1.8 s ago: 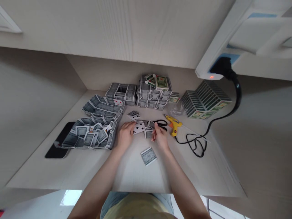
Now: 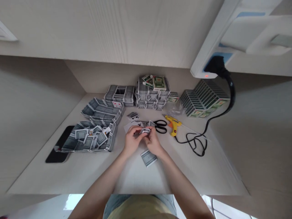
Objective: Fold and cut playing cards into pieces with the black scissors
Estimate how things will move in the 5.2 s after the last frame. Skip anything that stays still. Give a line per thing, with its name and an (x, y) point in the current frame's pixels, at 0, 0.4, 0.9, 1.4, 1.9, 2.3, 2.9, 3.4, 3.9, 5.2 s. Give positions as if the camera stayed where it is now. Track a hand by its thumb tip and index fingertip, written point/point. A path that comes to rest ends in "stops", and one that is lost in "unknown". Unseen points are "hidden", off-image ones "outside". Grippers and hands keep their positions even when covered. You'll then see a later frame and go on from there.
folded gray-backed card piece: (146, 131) (143, 132) (144, 133) (145, 133) (145, 134) (145, 134) (145, 134) (145, 134) (144, 135) (144, 138)
right hand: (144, 138)/(146, 129) (145, 132)/(147, 130) stops

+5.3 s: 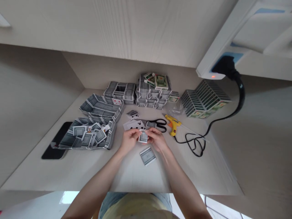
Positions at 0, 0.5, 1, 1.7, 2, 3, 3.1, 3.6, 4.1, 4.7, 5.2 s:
folded gray-backed card piece: (143, 137) (144, 138) (142, 135) (142, 136) (141, 136) (140, 135) (140, 135) (141, 132) (142, 130) (142, 130) (142, 134)
left hand: (142, 132)/(143, 134) (142, 133)/(142, 135) (140, 130)/(141, 135) (140, 131)/(140, 135) (140, 130)/(141, 137) (138, 129)/(137, 138) (138, 129)/(137, 138) (140, 131)/(137, 138) (141, 132)/(140, 135) (137, 127)/(139, 126) (140, 131)/(138, 136)
right hand: (147, 131)/(147, 134) (147, 132)/(148, 135) (146, 130)/(145, 135) (144, 132)/(143, 136) (143, 132)/(143, 137) (142, 133)/(143, 141) (142, 133)/(144, 141) (143, 131)/(144, 137) (145, 130)/(145, 136) (146, 130)/(146, 127) (147, 130)/(145, 129)

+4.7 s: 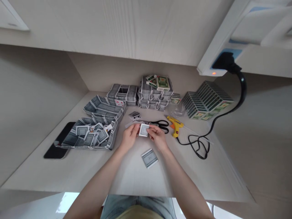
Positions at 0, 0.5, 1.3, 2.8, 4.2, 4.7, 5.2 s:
folded gray-backed card piece: (144, 130) (144, 134) (144, 136) stops
left hand: (139, 128)/(141, 127) (142, 131)/(140, 136) (141, 132)/(142, 136) (146, 132)/(143, 139) (145, 131)/(144, 138) stops
right hand: (148, 130)/(148, 127) (149, 131)/(147, 130) (147, 132)/(147, 133) (149, 129)/(150, 137) (147, 131)/(150, 139) (145, 131)/(147, 140) (145, 133)/(146, 142)

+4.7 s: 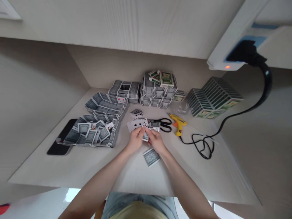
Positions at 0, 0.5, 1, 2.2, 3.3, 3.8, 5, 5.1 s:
folded gray-backed card piece: (146, 136) (146, 135) (145, 134) (144, 130) hidden (154, 132) stops
spades playing card: (139, 123) (139, 123) (139, 123) (139, 123) (146, 124) (141, 124) (143, 117) (141, 116)
left hand: (146, 128)/(146, 135) (145, 128)/(145, 134) (145, 127)/(146, 133) (142, 126)/(141, 134) (143, 127)/(144, 118) (141, 125)/(140, 124) (141, 116)/(141, 123) (140, 115)/(140, 122)
right hand: (148, 129)/(149, 138) (147, 131)/(148, 140) (147, 132)/(149, 140) (144, 133)/(148, 142) (149, 130)/(145, 135) (160, 123)/(156, 125) (162, 126)/(165, 115) (160, 129)/(162, 117)

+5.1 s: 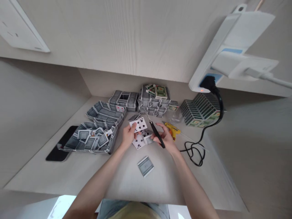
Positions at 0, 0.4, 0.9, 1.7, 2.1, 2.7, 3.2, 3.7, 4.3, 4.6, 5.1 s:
black scissors: (156, 132) (160, 133) (151, 145) (149, 147) (149, 147) (148, 146) (147, 146) (147, 146) (147, 145) (147, 145) (149, 143)
spades playing card: (138, 125) (136, 128) (130, 123) (138, 129) (139, 129) (139, 129) (138, 129) (138, 129) (138, 129) (138, 128) (135, 130)
left hand: (137, 124)/(137, 130) (135, 126)/(135, 133) (129, 124)/(130, 128) (136, 130)/(137, 135) (136, 129)/(138, 134) (137, 129)/(138, 136) (137, 129)/(137, 136) (137, 128)/(137, 135) (137, 128)/(136, 135) stops
right hand: (155, 137)/(157, 125) (166, 136)/(153, 132) (153, 149)/(148, 149) (152, 150)/(143, 148) (153, 150)/(143, 147) (149, 151)/(143, 148) (148, 152)/(143, 148) (148, 152)/(143, 148) (146, 152)/(144, 149) (146, 152)/(144, 150) (148, 147)/(146, 146)

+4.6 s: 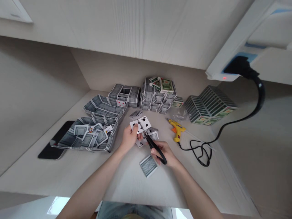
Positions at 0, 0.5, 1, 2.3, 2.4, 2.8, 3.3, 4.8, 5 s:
black scissors: (151, 143) (153, 141) (161, 132) (158, 132) stops
spades playing card: (141, 125) (137, 126) (147, 129) (153, 136) (153, 136) (150, 138) (152, 137) stops
left hand: (139, 124)/(139, 133) (137, 124)/(139, 132) (148, 130)/(147, 132) (156, 143)/(155, 133) (156, 145)/(154, 134) (154, 140)/(151, 137) (154, 137)/(153, 135) (153, 137)/(152, 137) (155, 140)/(156, 137)
right hand: (150, 151)/(148, 149) (153, 145)/(150, 144) (155, 140)/(157, 130) (154, 143)/(152, 133) (154, 143)/(152, 134) (152, 144)/(150, 142) (156, 139)/(155, 137) (154, 143)/(150, 141) (156, 140)/(154, 145)

